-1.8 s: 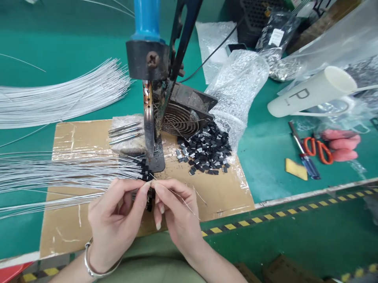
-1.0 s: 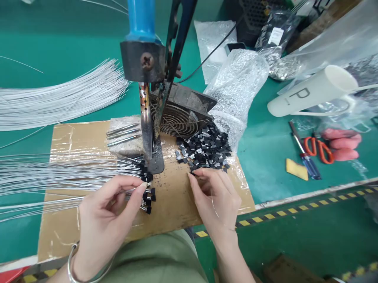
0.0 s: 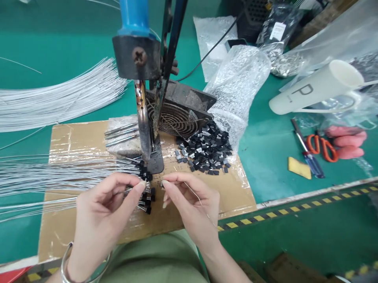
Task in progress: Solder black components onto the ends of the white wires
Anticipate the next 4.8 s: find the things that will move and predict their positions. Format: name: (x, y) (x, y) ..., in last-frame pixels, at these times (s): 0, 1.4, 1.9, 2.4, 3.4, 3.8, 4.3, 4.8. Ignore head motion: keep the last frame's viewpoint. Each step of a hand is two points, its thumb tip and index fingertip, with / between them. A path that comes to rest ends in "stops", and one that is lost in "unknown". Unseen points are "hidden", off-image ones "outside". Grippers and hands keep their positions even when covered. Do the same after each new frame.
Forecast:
thin solder wire: (197, 196) (186, 194) (170, 184) (185, 205) (190, 193) stops
small bunch of white wires: (50, 203) (51, 198) (49, 196) (44, 196) (40, 188) stops
small black component: (162, 184) (150, 185) (148, 180) (146, 176) (146, 164) stops
left hand: (140, 186)/(139, 187) (145, 187)/(146, 193) (144, 185)/(143, 187) (141, 179)/(140, 183) (142, 168)/(141, 169) stops
right hand: (163, 183)/(163, 180) (152, 184)/(151, 183) (176, 185)/(167, 184) (166, 188)/(169, 198) (164, 175)/(169, 188) stops

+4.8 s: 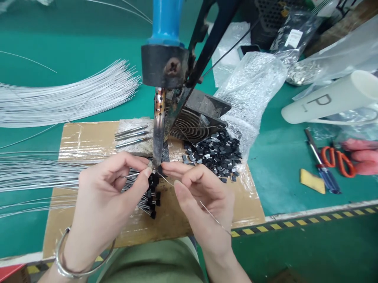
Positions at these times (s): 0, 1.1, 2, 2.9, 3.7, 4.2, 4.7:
thin solder wire: (201, 204) (198, 205) (197, 204) (193, 205) (192, 207) (189, 208) (189, 209)
right hand: (172, 181)/(179, 195) (170, 184)/(179, 195) (170, 184)/(179, 194) (167, 185)/(174, 194) (169, 185)/(173, 195) (167, 186)/(171, 198) (167, 186)/(170, 198)

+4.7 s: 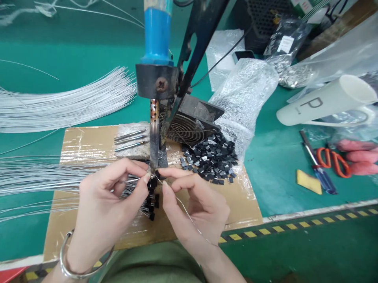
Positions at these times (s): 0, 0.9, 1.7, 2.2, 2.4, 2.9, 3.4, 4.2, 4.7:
thin solder wire: (185, 210) (184, 211) (199, 205) (244, 182) (241, 182) (235, 182) (231, 184) (224, 183) (197, 218)
small bunch of white wires: hidden hidden hidden hidden hidden hidden (12, 136) outside outside
left hand: (147, 177)/(146, 180) (147, 179)/(147, 182) (141, 179)/(143, 185) (61, 130)/(59, 131) (79, 120)/(72, 123) (87, 110)/(86, 114) (79, 104)/(81, 109) (21, 92)/(26, 98) (80, 226)/(70, 240)
right hand: (165, 188)/(167, 199) (163, 188)/(165, 196) (188, 178)/(189, 183) (261, 177)/(233, 173) (254, 175)/(230, 174) (243, 173)/(224, 177) (236, 174)/(220, 177) (228, 174)/(216, 176) (195, 211)/(184, 226)

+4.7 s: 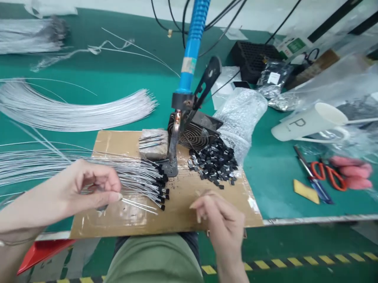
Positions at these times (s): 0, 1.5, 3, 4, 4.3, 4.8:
thin solder wire: (204, 203) (191, 202) (197, 195) stops
small bunch of white wires: (62, 156) (96, 173) (103, 174) (103, 174) (103, 176) (105, 179)
left hand: (115, 197)/(107, 205) (161, 196)/(161, 205) (163, 186)/(160, 191) (161, 189)/(159, 194) (160, 188)/(159, 192) (162, 183)/(161, 187)
right hand: (202, 196)/(192, 210) (164, 197)/(170, 205) (170, 184)/(167, 183) (173, 183)/(168, 187) (173, 182)/(168, 186) (176, 181)/(168, 180)

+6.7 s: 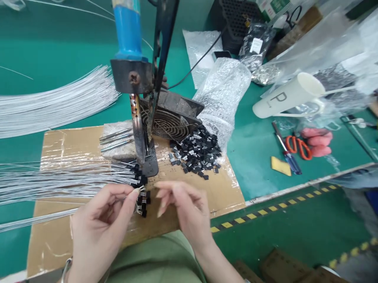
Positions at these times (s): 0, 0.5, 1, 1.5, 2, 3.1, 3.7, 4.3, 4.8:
thin solder wire: (189, 200) (232, 199) (234, 203) (195, 195) (180, 195) (181, 205) (186, 199) stops
small bunch of white wires: (50, 216) (41, 218) (40, 215) (41, 208) (43, 203) (41, 197) (37, 190) (36, 188) (32, 189)
small black component: (206, 177) (202, 176) (202, 175) (163, 184) (145, 186) (144, 175) (140, 166) stops
left hand: (136, 194)/(135, 195) (134, 192)/(134, 193) (135, 191)/(132, 195) (136, 191)/(135, 195) (138, 191)/(139, 196) (138, 181)/(138, 185) (138, 172)/(137, 175) stops
right hand: (173, 186)/(161, 186) (205, 178)/(206, 177) (205, 178)/(205, 178) (164, 179)/(161, 179) (148, 185)/(143, 184) (161, 189)/(166, 198) (160, 179)/(167, 189) stops

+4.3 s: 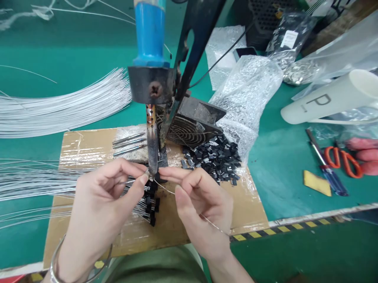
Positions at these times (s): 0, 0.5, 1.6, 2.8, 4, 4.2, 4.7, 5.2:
thin solder wire: (201, 215) (201, 216) (198, 216) (195, 218) (192, 220) stops
small bunch of white wires: (50, 193) (47, 193) (45, 194) (42, 195) stops
right hand: (172, 187)/(180, 203) (169, 188)/(177, 202) (169, 189)/(176, 202) (167, 190)/(174, 202) (166, 190)/(172, 203) stops

